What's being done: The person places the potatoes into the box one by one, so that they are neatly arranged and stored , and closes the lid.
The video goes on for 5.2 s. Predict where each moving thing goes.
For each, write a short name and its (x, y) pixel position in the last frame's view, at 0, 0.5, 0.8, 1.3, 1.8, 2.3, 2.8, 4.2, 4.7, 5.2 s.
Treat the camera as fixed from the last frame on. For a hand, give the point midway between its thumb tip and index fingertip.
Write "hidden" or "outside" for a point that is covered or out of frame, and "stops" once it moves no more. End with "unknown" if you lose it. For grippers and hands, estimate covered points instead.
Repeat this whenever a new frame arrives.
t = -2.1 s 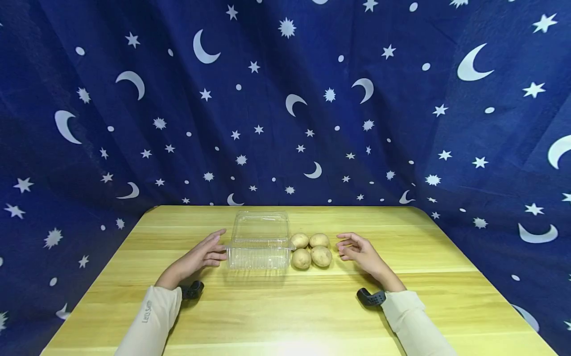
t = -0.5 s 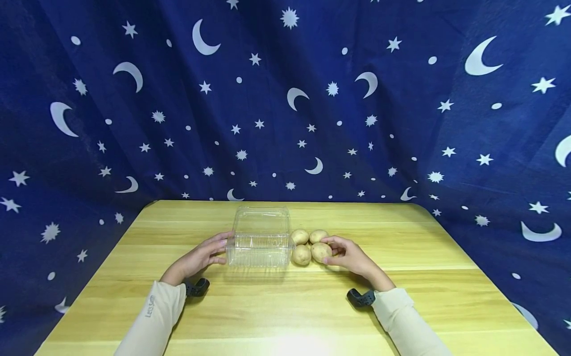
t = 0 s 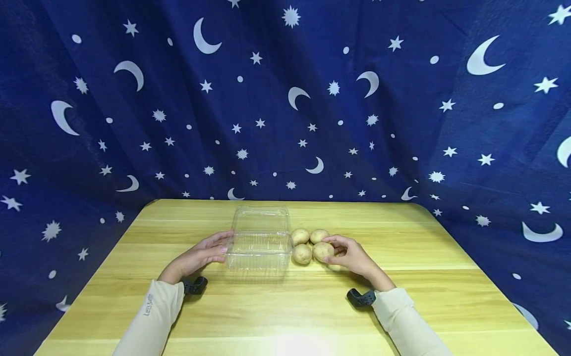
clear plastic clamshell box: (260, 239) (260, 240) (258, 237) (258, 232) (259, 229) stops
yellow potato: (323, 252) (324, 251) (324, 250) (324, 248) (323, 245) (318, 243) (313, 242) (291, 239) (280, 238) (268, 238)
right hand: (330, 253) (331, 252) (332, 251) (332, 248) (331, 247) (327, 244) (322, 243) (300, 239) (287, 239) (275, 239)

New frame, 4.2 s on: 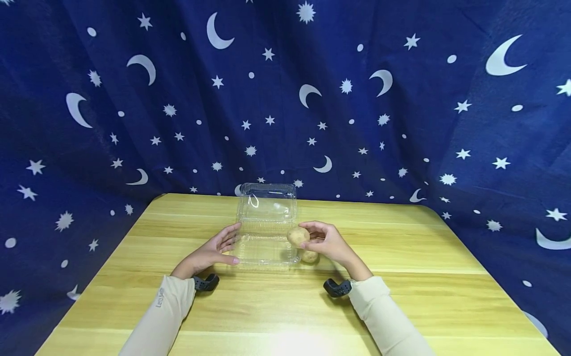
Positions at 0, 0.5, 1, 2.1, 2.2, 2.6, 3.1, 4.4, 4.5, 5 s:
yellow potato: (299, 237) (288, 237) (275, 236) (256, 244) (254, 246) (249, 250) stops
right hand: (307, 238) (295, 237) (282, 237) (262, 245) (260, 247) (255, 252) (254, 254) (269, 242) (272, 240) (287, 233)

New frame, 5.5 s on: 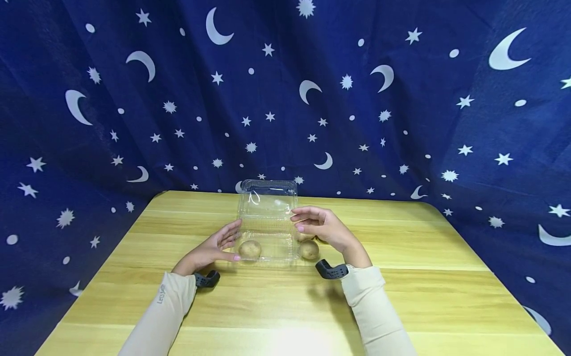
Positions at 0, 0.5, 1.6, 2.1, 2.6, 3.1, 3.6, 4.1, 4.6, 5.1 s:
yellow potato: (326, 234) (326, 234) (326, 234) (326, 234) (327, 234) (328, 233) (328, 227) (321, 224) (314, 224) (307, 225)
right hand: (301, 222) (314, 215) (337, 219) (334, 227) (333, 233) (334, 233) (335, 226) (328, 223) (320, 223) (312, 224)

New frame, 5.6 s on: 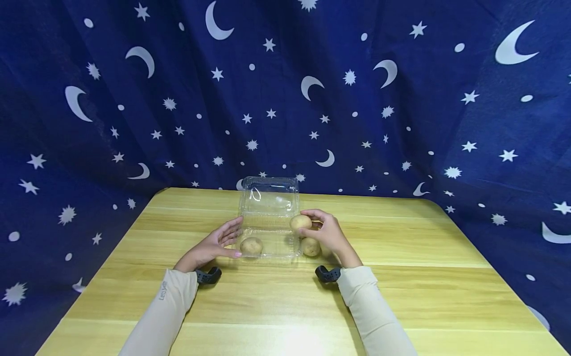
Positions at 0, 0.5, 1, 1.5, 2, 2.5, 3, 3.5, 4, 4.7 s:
yellow potato: (301, 223) (293, 223) (284, 220) (276, 222) (269, 223) (262, 226) (258, 228) (255, 230) (253, 230) (250, 232)
right hand: (306, 223) (299, 221) (289, 219) (280, 222) (274, 223) (267, 227) (264, 228) stops

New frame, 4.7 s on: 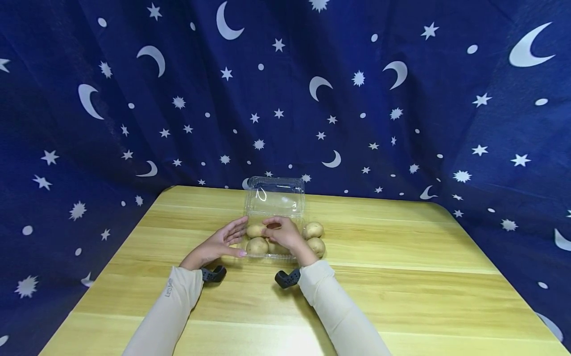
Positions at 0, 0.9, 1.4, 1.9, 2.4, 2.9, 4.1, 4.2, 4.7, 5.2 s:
right hand: (267, 231) (279, 228) (292, 231) (303, 225) (320, 218) (329, 220) (322, 228) (322, 229) (325, 228) (329, 223)

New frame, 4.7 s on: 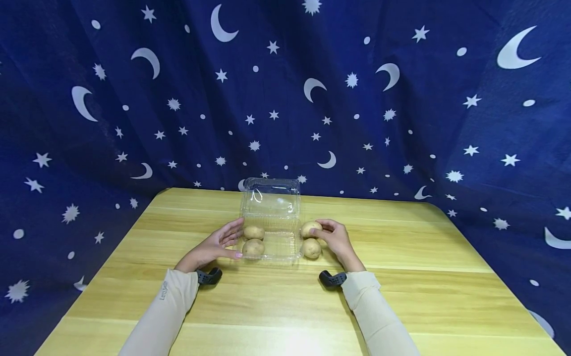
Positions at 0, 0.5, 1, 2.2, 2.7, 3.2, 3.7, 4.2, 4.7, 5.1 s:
yellow potato: (311, 229) (314, 225) (313, 221) (301, 228) (294, 229) (287, 233) (281, 241) (277, 246) stops
right hand: (320, 228) (324, 224) (324, 222) (308, 227) (302, 230) (293, 231) (285, 242) (282, 246) stops

